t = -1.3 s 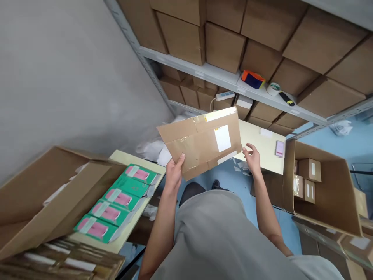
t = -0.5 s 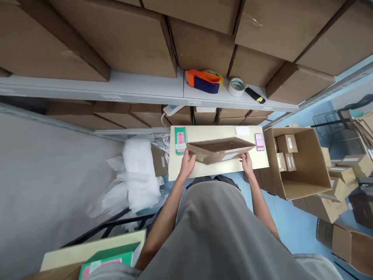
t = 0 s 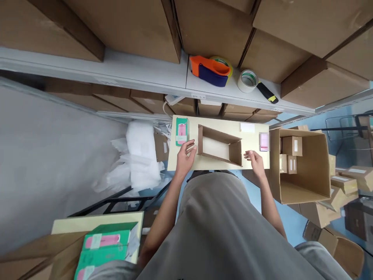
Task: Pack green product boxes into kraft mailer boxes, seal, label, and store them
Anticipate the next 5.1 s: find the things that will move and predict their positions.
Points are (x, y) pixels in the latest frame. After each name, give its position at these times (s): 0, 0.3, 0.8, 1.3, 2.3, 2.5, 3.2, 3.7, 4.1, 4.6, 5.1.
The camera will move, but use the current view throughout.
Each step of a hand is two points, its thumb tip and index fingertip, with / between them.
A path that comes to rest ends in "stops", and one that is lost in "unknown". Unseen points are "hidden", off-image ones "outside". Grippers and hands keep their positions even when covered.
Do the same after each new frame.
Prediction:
left hand: (196, 147)/(195, 142) (203, 145)/(197, 141) (197, 147)/(198, 146) (198, 151)/(199, 149) (204, 144)/(200, 136) (202, 148)/(199, 145) (203, 144)/(200, 135) unknown
right hand: (248, 151)/(244, 155) (235, 155)/(241, 156) (241, 151)/(241, 152) (231, 151)/(232, 153) (245, 144)/(244, 144) (240, 145)/(243, 143) (230, 144)/(237, 141) (240, 145)/(230, 145) unknown

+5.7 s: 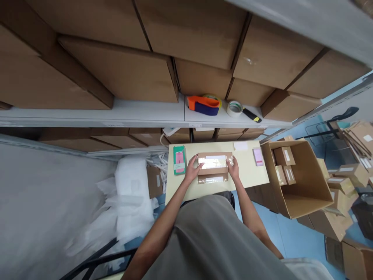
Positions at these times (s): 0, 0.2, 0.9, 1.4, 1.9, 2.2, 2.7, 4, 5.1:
orange and blue tape dispenser: (204, 104) (204, 104) (204, 103) (215, 125) (223, 162) (222, 165) (216, 174) (222, 151) (219, 160)
left hand: (204, 161)/(198, 154) (205, 160)/(199, 152) (200, 123)/(201, 123) (199, 153)/(199, 153) (218, 175)/(215, 172) (215, 178)/(214, 175) (210, 169)/(206, 163) (193, 157)/(191, 161) (200, 162)/(196, 163)
right hand: (227, 158)/(232, 155) (227, 157)/(231, 154) (207, 111)/(209, 103) (211, 133)/(215, 127) (218, 171)/(217, 166) (215, 174)/(214, 171) (213, 184)/(217, 178) (221, 157)/(230, 156) (216, 165)/(227, 162)

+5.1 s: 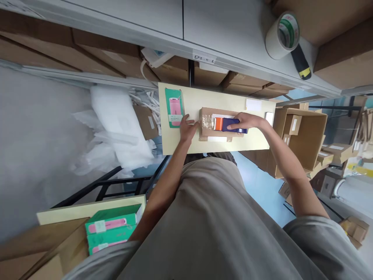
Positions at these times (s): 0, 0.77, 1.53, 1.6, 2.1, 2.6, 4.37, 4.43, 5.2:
kraft mailer box: (220, 125) (221, 126) (218, 123) (218, 123) (219, 124) (221, 124) (220, 120) (221, 120) (228, 119)
orange and blue tape dispenser: (228, 124) (235, 128) (272, 126) (271, 126) (252, 126) (252, 125) (256, 129) stops
right hand: (224, 131)/(237, 130) (226, 137)/(238, 134) (267, 131)/(272, 132) (265, 132)/(270, 132) (249, 130)/(250, 128) (244, 128)/(245, 128) (240, 117)/(240, 115) (240, 118)/(239, 115) (257, 127)/(248, 121)

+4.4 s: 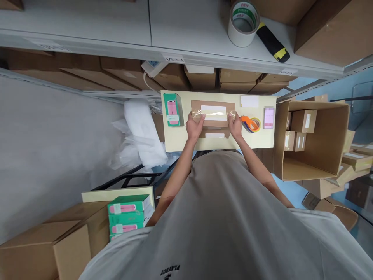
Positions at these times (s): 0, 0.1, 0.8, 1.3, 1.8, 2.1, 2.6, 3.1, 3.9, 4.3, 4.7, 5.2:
kraft mailer box: (213, 117) (213, 117) (210, 112) (213, 125) (212, 124) (212, 119) (213, 124) (212, 124) (212, 125) (209, 125) (189, 147) (149, 203)
right hand: (230, 112)/(234, 111) (230, 113)/(233, 112) (238, 118)/(234, 115) (237, 126)/(232, 131) (242, 115)/(231, 119) (244, 120)/(234, 122) (230, 122)/(229, 120) (217, 125)/(223, 105) (234, 129)/(238, 131) (235, 131)/(238, 132) (218, 139)/(220, 135) (167, 180)/(176, 170)

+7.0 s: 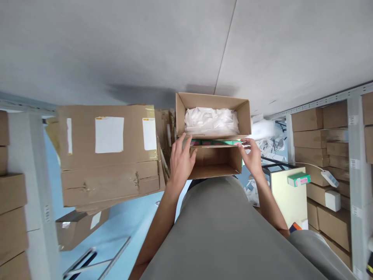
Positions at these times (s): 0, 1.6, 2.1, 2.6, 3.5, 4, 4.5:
white foam padding strips: hidden hidden hidden (230, 126) (222, 161) stops
right hand: (238, 143)/(240, 141) (218, 129)/(217, 118) unknown

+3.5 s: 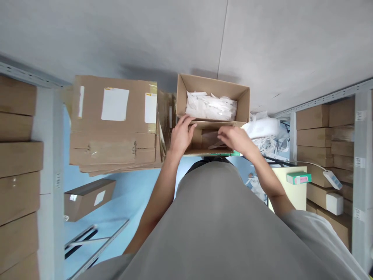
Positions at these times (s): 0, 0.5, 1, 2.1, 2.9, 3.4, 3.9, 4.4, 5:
kraft mailer box: (209, 138) (209, 137) (209, 138) (209, 139) (209, 138) (208, 140) (214, 146) (283, 183) (302, 212)
white foam padding strips: (214, 140) (214, 138) (214, 138) (214, 138) (214, 138) (214, 138) (214, 138) (286, 191) (305, 218)
white foam padding strips: hidden (222, 106) (225, 107) (215, 136) (215, 136) (215, 136) (215, 136) (262, 169) (279, 198)
small white foam piece: hidden hidden hidden (216, 103) (222, 97) (199, 141) (199, 141) (259, 166) (285, 192)
left hand: (195, 124)/(197, 119) (194, 124)/(196, 119) (194, 124)/(196, 118) (195, 124)/(197, 117) (195, 124)/(197, 118) (191, 129)/(182, 110) (189, 149)/(186, 152) (268, 171)/(266, 171) (297, 194)/(297, 193)
right hand: (221, 135)/(218, 134) (214, 120)/(214, 103) (225, 106)/(225, 105) (215, 112)/(214, 109) (220, 107)/(220, 110) (222, 142)/(225, 137) (239, 155)/(239, 155) (292, 201)/(292, 205) (304, 231)/(300, 232)

